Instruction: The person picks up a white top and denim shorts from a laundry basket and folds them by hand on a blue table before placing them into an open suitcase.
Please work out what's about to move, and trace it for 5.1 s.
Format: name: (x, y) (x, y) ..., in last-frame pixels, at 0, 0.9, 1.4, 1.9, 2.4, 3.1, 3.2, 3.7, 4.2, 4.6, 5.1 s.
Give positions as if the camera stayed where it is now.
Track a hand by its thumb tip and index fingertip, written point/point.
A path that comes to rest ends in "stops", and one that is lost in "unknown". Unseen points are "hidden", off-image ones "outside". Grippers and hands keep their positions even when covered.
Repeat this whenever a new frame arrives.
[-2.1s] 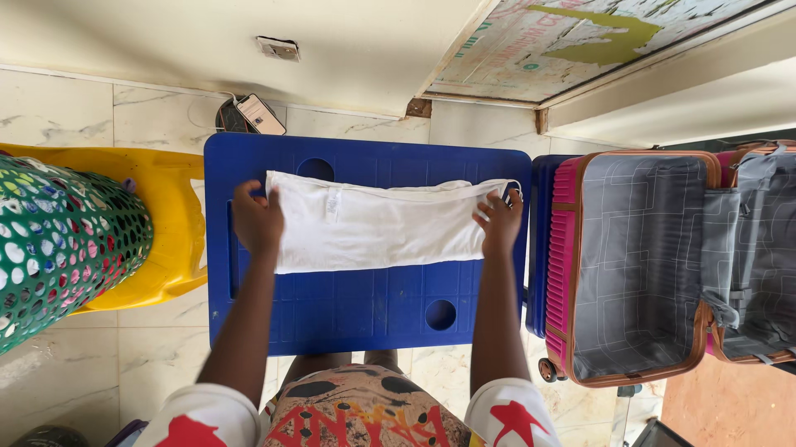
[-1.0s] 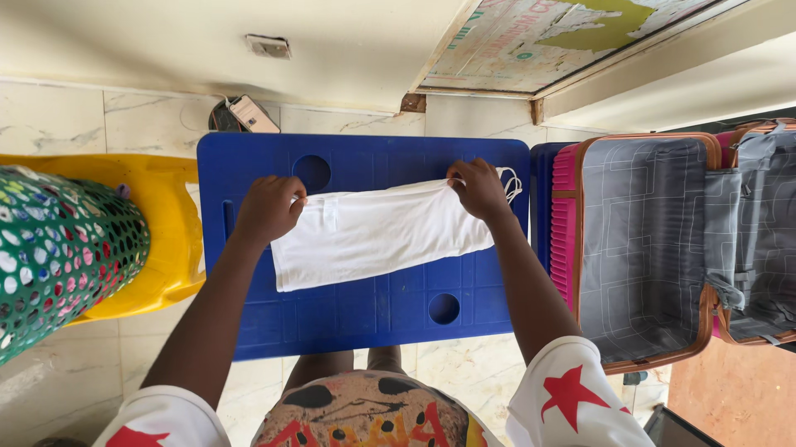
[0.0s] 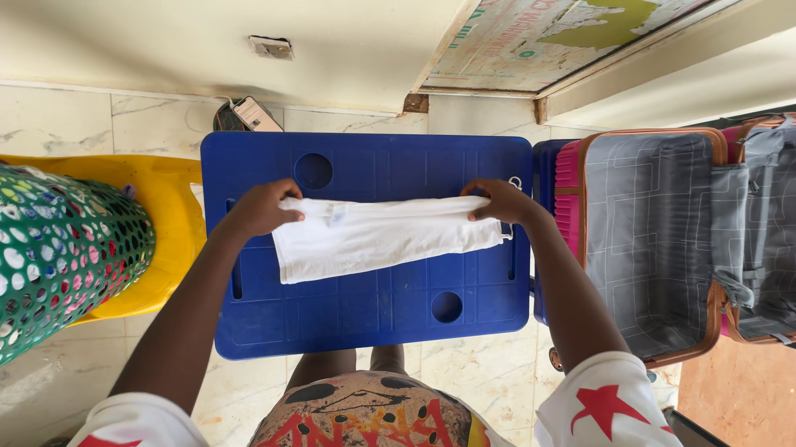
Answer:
white strappy top: (388, 233) (391, 235) (390, 237) (393, 243) (395, 238) (422, 238) (423, 238) (425, 240) (459, 244) (456, 244) (467, 242)
left hand: (304, 217)/(298, 198) (302, 272)/(299, 260) (310, 221)/(283, 195) (298, 241)/(288, 247) (305, 204)/(295, 199) (361, 202)/(340, 195) (359, 206)/(342, 206) (361, 205)/(353, 197) (445, 207)/(442, 192) (446, 216)/(445, 191) (469, 199)/(463, 195)
right hand: (467, 218)/(467, 197) (486, 287)/(484, 276) (446, 246)/(476, 225) (285, 292)/(304, 242) (331, 277)/(326, 252) (396, 276)/(408, 259) (392, 279)/(411, 255) (359, 274)/(365, 249) (437, 281)/(449, 265) (431, 267)/(446, 266) (464, 262)/(472, 261)

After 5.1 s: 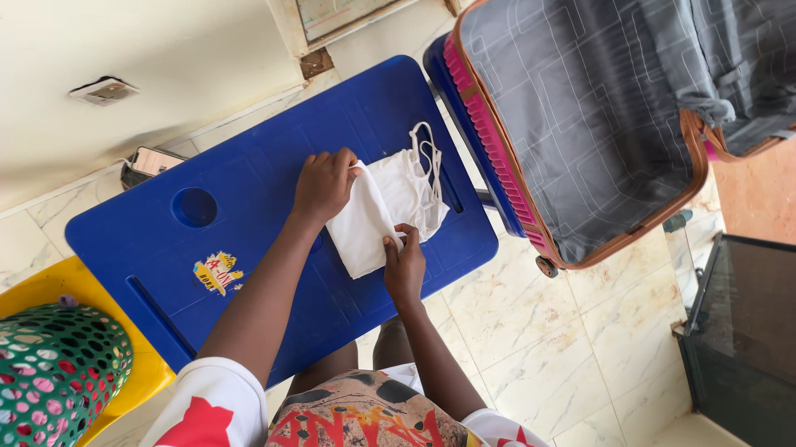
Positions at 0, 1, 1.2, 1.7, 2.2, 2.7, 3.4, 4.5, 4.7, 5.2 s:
white strappy top: (386, 211) (394, 211) (383, 237) (391, 254) (403, 252) (400, 280) (604, 216) (535, 174) (524, 174) (555, 222)
left hand: (359, 169)/(350, 167) (338, 225)/(358, 210) (337, 249)/(347, 234) (351, 268)/(359, 255) (386, 237)/(362, 226) (388, 273)/(380, 269) (605, 200)/(590, 181) (565, 193)/(574, 162) (558, 199)/(560, 173) (587, 243)/(601, 212)
right hand: (386, 237)/(397, 230) (377, 278)/(376, 247) (394, 292)/(388, 267) (423, 291)/(413, 279) (426, 275)/(447, 266) (434, 306)/(434, 275) (663, 249)/(649, 218) (557, 219)/(578, 175) (548, 233)/(563, 191) (564, 242)/(577, 201)

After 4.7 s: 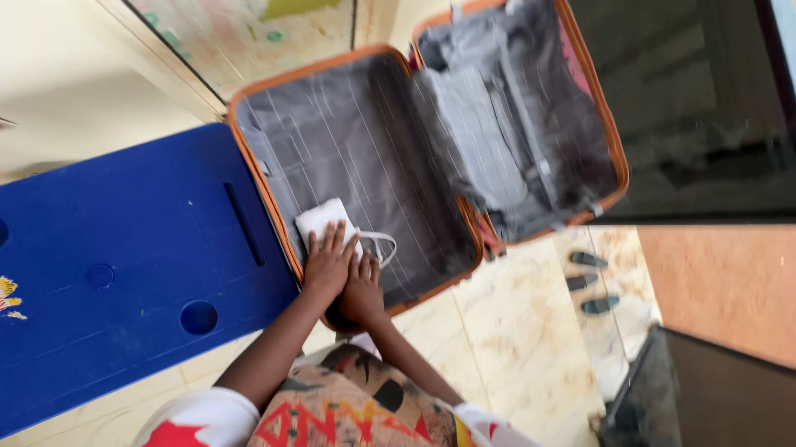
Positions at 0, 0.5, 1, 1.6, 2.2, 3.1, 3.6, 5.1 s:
white strappy top: (330, 232) (300, 277) stops
left hand: (351, 259)/(357, 234) (287, 298)/(289, 267) (35, 415)/(15, 391) outside outside unknown
right hand: (337, 291)/(358, 251) (301, 298)/(304, 258) (68, 395)/(54, 346) outside outside unknown

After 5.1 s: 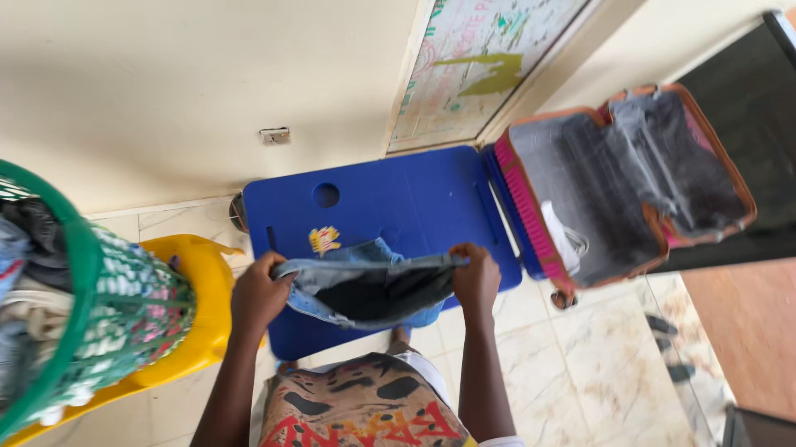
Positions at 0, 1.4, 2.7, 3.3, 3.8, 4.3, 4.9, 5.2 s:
blue denim shorts: (369, 286) (390, 233) (370, 250) (392, 213) (386, 249) (380, 245) (379, 227) (390, 240)
left hand: (294, 270)/(283, 267) (352, 285)/(347, 281) (311, 219)/(305, 219) (333, 238)/(349, 239) (442, 268)/(449, 255) (321, 247)/(321, 246) (240, 233)/(284, 197) (278, 222)/(327, 198)
right hand: (464, 264)/(453, 247) (461, 233)/(466, 227) (408, 222)/(385, 207) (459, 181)/(444, 161) (416, 245)/(398, 231) (439, 219)/(413, 210) (509, 203)/(470, 198) (456, 230)/(451, 224)

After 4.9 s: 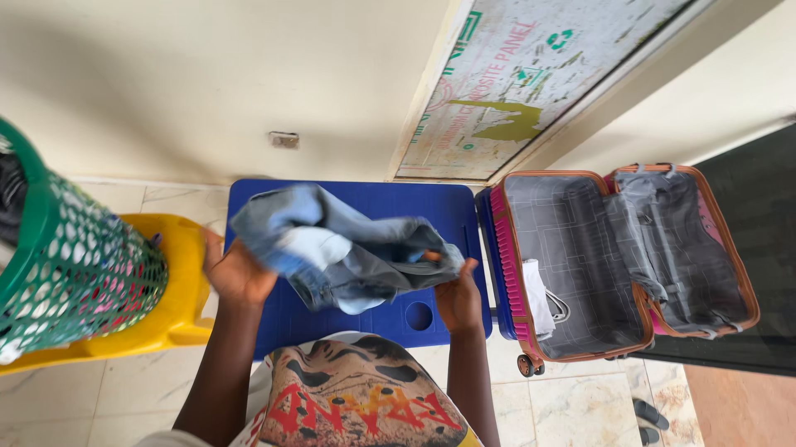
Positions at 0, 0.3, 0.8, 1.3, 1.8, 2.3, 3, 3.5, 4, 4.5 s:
blue denim shorts: (342, 252) (354, 267) (356, 288) (339, 263) (364, 276) (398, 268) (355, 248) (362, 245) (368, 260) (347, 242)
left hand: (197, 225)/(253, 200) (233, 225)/(295, 211) (362, 269)/(363, 258) (293, 254)/(280, 243) (317, 269)/(301, 250) (324, 292)/(324, 275) (298, 295)/(299, 302) (328, 329)/(331, 337) (342, 341)/(353, 355) (302, 281)/(285, 283)
right hand: (478, 261)/(442, 246) (423, 273)/(423, 266) (374, 290)/(367, 261) (414, 287)/(404, 262) (459, 269)/(459, 248) (520, 268)/(518, 259) (373, 303)/(396, 289) (429, 301)/(423, 297) (437, 254)/(449, 242) (346, 217)/(353, 203)

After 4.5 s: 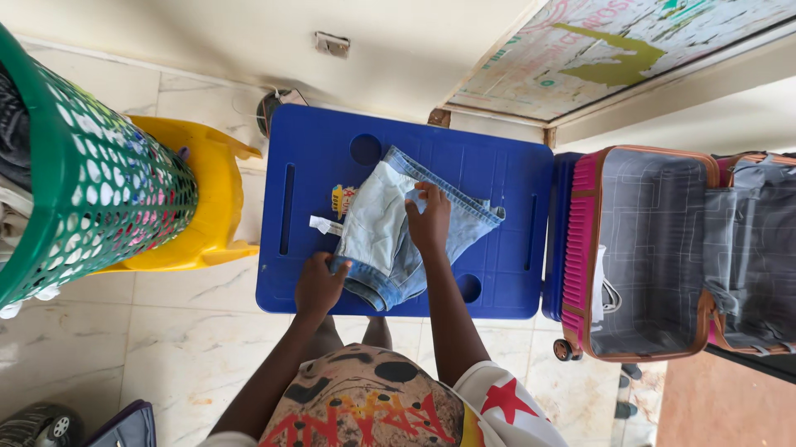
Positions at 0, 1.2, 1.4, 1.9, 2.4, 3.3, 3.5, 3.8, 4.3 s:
blue denim shorts: (404, 230) (412, 227) (413, 226) (407, 233) (395, 241) (360, 238) (355, 232) (364, 237) (389, 231)
left hand: (347, 264)/(326, 260) (389, 185)/(394, 173) (429, 237)/(429, 220) (414, 292)/(414, 260) (375, 280)/(379, 271) (324, 261)/(321, 268) (316, 253)/(306, 254) (324, 256)/(322, 263) (342, 262)/(353, 267)
right hand: (409, 203)/(421, 187) (404, 272)/(412, 254) (452, 243)/(455, 239) (464, 251)/(474, 238) (463, 268)/(457, 249) (381, 189)/(392, 177) (359, 223)/(370, 196) (345, 234)/(357, 203) (360, 264)/(366, 227)

